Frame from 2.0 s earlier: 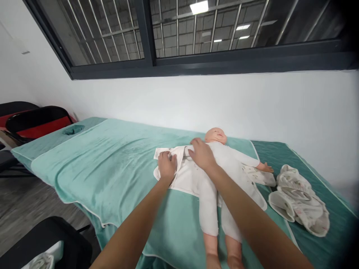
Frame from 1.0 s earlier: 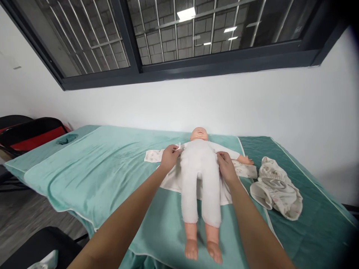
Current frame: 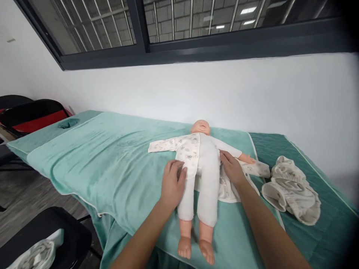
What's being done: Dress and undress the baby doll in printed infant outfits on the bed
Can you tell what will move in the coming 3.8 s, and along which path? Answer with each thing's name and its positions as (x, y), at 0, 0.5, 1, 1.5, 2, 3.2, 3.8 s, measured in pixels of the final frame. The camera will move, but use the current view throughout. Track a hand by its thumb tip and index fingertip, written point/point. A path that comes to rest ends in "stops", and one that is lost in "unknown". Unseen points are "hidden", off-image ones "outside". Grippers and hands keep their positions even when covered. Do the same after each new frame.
baby doll: (201, 169) (201, 169) (203, 153) (201, 170) (195, 174) (193, 169) (193, 169)
printed baby shirt: (190, 154) (191, 151) (190, 148) (227, 175) (230, 169) (213, 156) (196, 156)
left hand: (184, 169)/(186, 164) (194, 173)/(197, 167) (236, 155)/(238, 150) (224, 149)/(228, 145) (224, 150)/(228, 147) (214, 144)/(221, 139) (171, 163)/(175, 161)
right hand: (221, 154)/(217, 151) (229, 158)/(226, 156) (229, 159)/(234, 162) (241, 156)/(242, 161) (272, 148)/(264, 153) (215, 172)/(211, 158) (214, 183)/(216, 169)

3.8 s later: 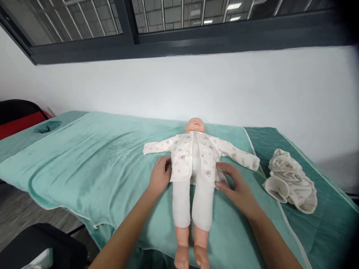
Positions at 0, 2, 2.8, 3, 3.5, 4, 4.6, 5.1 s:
baby doll: (194, 170) (197, 169) (198, 156) stops
printed baby shirt: (196, 155) (198, 154) (200, 147) stops
left hand: (170, 165)/(174, 161) (181, 149)/(183, 146) (162, 135)/(171, 134) (155, 138)/(158, 134) (158, 142)/(149, 135) (163, 149)/(163, 141) (179, 168)/(180, 153) (174, 167)/(176, 168)

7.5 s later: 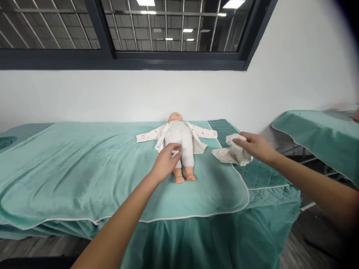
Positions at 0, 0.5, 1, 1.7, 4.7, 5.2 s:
printed baby pants: (234, 151) (191, 144) (173, 147) (173, 153) (187, 158) (186, 179)
left hand: (180, 153)/(182, 147) (196, 108)/(183, 112) (171, 119)/(165, 121) (172, 122)/(170, 123) (188, 139)/(197, 146) (192, 168)/(194, 168)
right hand: (233, 140)/(236, 144) (205, 103)/(199, 100) (192, 128)/(189, 133) (182, 142)/(181, 144) (200, 129)/(192, 128) (197, 176)/(192, 172)

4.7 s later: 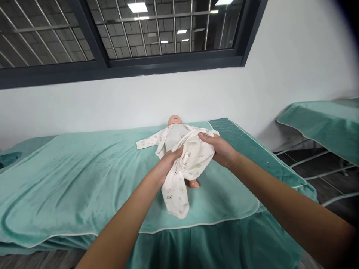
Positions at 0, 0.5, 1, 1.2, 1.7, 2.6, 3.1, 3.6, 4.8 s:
printed baby pants: (188, 166) (189, 187) (190, 188) (190, 187) (188, 171) (191, 164) (186, 161) (184, 163) (183, 163)
left hand: (187, 147)/(198, 152) (194, 175)/(196, 174) (198, 175)/(201, 172) (199, 181)/(201, 170) (191, 156)/(190, 155) (182, 150)/(184, 145) (179, 147)/(179, 141) (173, 143)/(174, 143) (173, 148)/(170, 149)
right hand: (199, 134)/(191, 133) (200, 184)/(195, 179) (200, 177)/(201, 173) (200, 175)/(202, 168) (199, 157)/(198, 152) (204, 154)/(203, 147) (205, 153)/(204, 148) (176, 148)/(178, 146) (178, 156)/(173, 151)

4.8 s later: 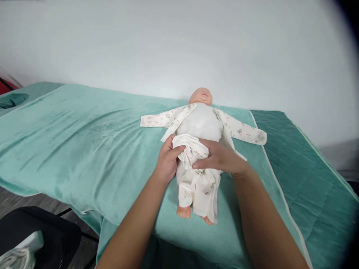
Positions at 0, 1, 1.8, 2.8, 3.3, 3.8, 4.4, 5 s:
printed baby pants: (196, 176) (197, 176) (200, 172) (199, 206) (192, 216) (192, 213) (191, 203) (192, 185)
left hand: (186, 146)/(181, 144) (188, 144)/(184, 144) (195, 149)/(194, 139) (201, 228)/(198, 214) (172, 232)/(174, 212) (173, 212)/(178, 208) (170, 172)/(174, 170) (174, 148)/(175, 146)
right hand: (192, 165)/(186, 150) (193, 171)/(190, 161) (195, 152)/(189, 141) (205, 186)/(202, 186) (192, 197)/(196, 194) (192, 192)/(194, 190) (189, 193)/(190, 186) (194, 166)/(198, 170)

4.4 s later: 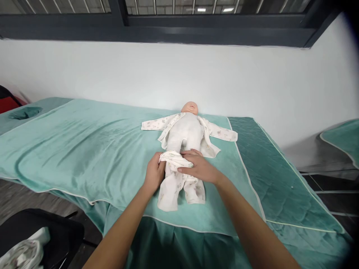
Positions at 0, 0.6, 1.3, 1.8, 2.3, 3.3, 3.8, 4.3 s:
printed baby pants: (181, 180) (182, 170) (180, 165) (181, 169) stops
left hand: (165, 158)/(168, 158) (168, 144)/(169, 143) (167, 142)/(166, 141) (165, 143)/(168, 141) (163, 135)/(160, 130) (148, 139)/(149, 133) (166, 129)/(165, 126) (161, 120)/(161, 124)
right hand: (178, 170)/(179, 167) (182, 154)/(185, 157) (181, 147)/(182, 148) (201, 149)/(199, 150) (197, 152)/(198, 154) (209, 149)/(209, 149) (203, 137)/(205, 137) (210, 129)/(211, 135)

